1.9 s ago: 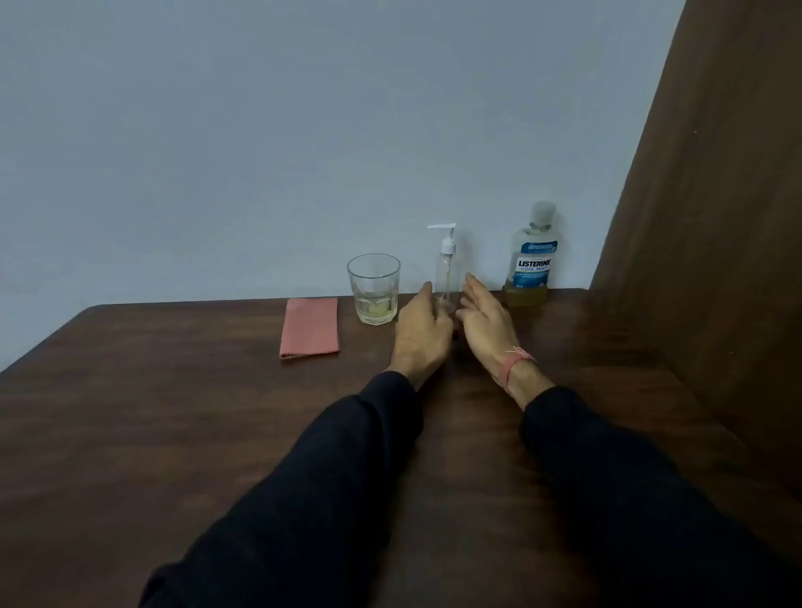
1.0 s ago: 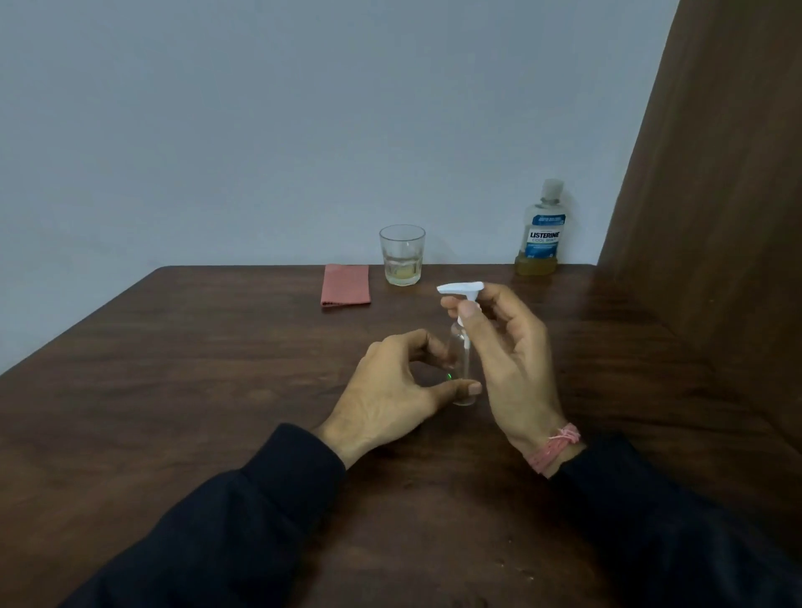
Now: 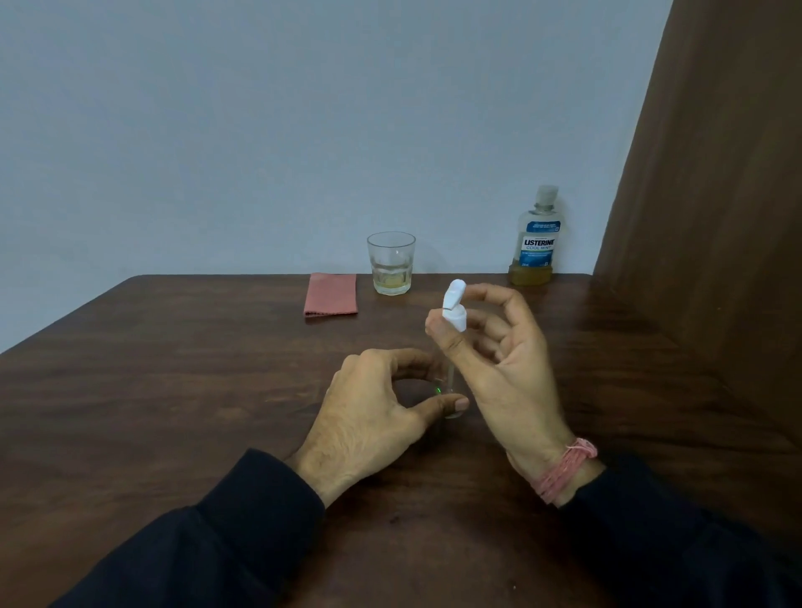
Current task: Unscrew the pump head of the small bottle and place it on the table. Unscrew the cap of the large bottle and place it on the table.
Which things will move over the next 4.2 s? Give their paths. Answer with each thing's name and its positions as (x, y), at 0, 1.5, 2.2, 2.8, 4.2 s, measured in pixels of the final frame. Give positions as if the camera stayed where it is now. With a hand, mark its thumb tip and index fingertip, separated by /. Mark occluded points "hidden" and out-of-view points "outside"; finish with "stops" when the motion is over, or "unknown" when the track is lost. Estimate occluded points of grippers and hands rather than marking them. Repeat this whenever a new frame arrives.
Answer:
small clear plastic bottle: (450, 374) (452, 372) (451, 367) (416, 344) (413, 345)
white pump head with tube: (454, 316) (454, 311) (548, 242) (476, 331) (474, 362)
left hand: (464, 394)/(446, 362) (465, 394)/(446, 363) (464, 393)/(437, 364) (431, 379)/(401, 334) (435, 380)/(399, 321)
right hand: (435, 317)/(460, 294) (449, 324)/(456, 304) (527, 254)/(532, 230) (460, 341)/(477, 323) (458, 362)/(481, 355)

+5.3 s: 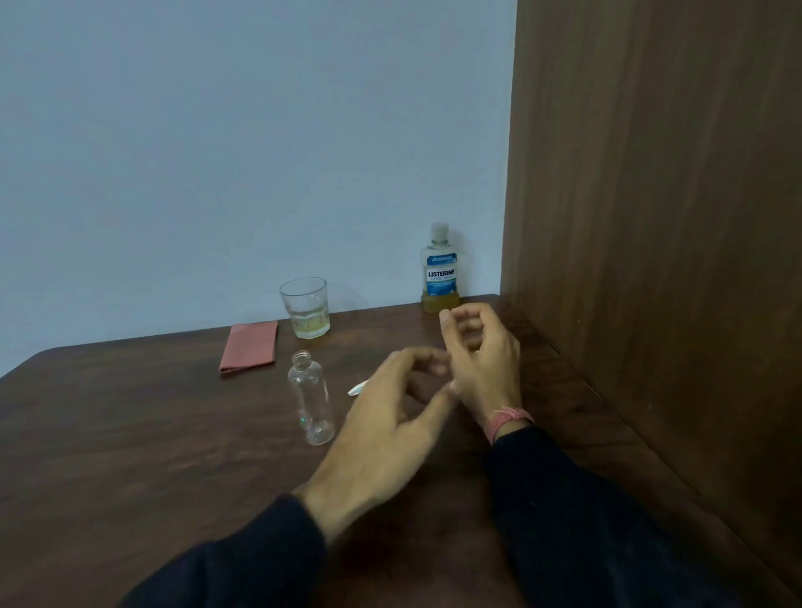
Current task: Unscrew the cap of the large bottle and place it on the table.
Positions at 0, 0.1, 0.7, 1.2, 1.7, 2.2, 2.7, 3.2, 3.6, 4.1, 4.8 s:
large Listerine bottle: (440, 273) (440, 273) (440, 273) (450, 276) (474, 316) (451, 379) (442, 382) stops
translucent bottle cap: (440, 232) (440, 232) (440, 232) (449, 233) (473, 262) (445, 315) (438, 312) (437, 310) (437, 313) (431, 313) (428, 312)
left hand: (455, 383)/(452, 355) (469, 346)/(448, 333) (434, 315)/(410, 289) (447, 292)/(434, 287) (465, 342)/(455, 321) (442, 405)/(438, 373) (437, 404)/(430, 371) (437, 403)/(432, 371) (437, 405)/(430, 372) stops
right hand: (447, 311)/(452, 318) (464, 310)/(468, 318) (474, 313)/(471, 284) (467, 304)/(463, 275) (505, 294)/(480, 310) (446, 297)/(460, 291) (430, 323)/(442, 296) (441, 309)/(435, 294) (428, 325)/(438, 296) stops

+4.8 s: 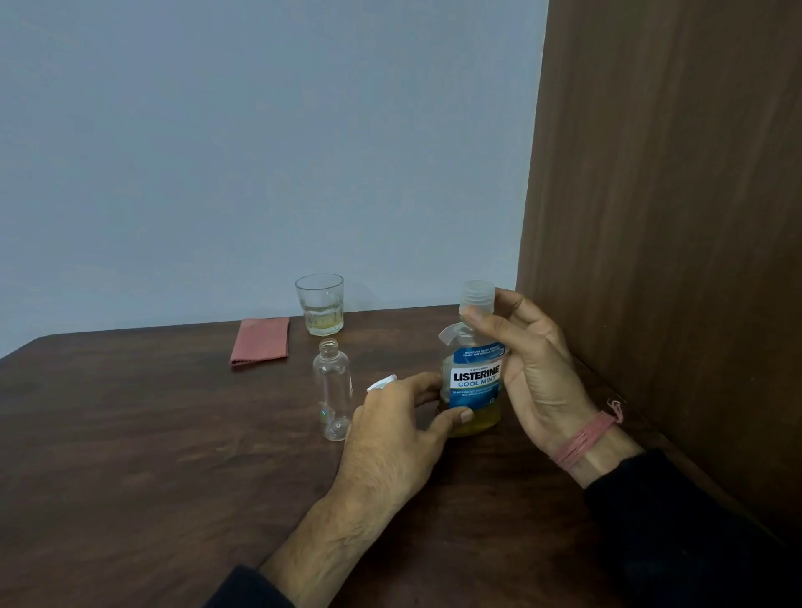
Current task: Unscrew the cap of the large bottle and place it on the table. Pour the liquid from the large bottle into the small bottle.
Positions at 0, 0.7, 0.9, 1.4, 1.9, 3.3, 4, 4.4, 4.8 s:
small clear plastic bottle: (333, 391) (333, 391) (333, 391) (333, 391) (333, 391) (340, 393) (348, 397) stops
large Listerine bottle: (474, 374) (477, 375) (478, 373) (461, 368) (459, 368) (414, 346) (409, 353) (428, 345) (433, 339)
translucent bottle cap: (477, 297) (499, 265) (541, 254) (507, 346) (517, 404) (496, 410) stops
left hand: (466, 401)/(454, 365) (467, 403)/(456, 365) (465, 406)/(452, 358) (455, 398)/(440, 349) (447, 400)/(430, 348) (355, 385)/(328, 350) (362, 389)/(338, 355) stops
right hand: (474, 315)/(473, 291) (513, 275)/(490, 263) (533, 272)/(524, 259) (495, 356)/(512, 339) (513, 425)/(505, 392) (379, 345)/(377, 293) (388, 355)/(368, 310) (395, 353)/(368, 309) (402, 354)/(373, 309)

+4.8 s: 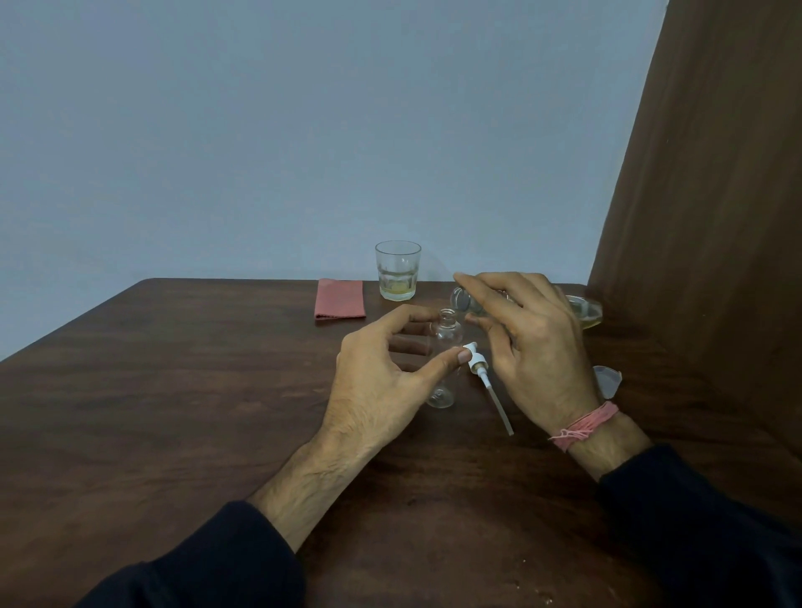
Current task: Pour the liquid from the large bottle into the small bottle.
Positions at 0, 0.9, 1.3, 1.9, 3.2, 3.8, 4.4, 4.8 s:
large Listerine bottle: (533, 308) (541, 298) (543, 295) stops

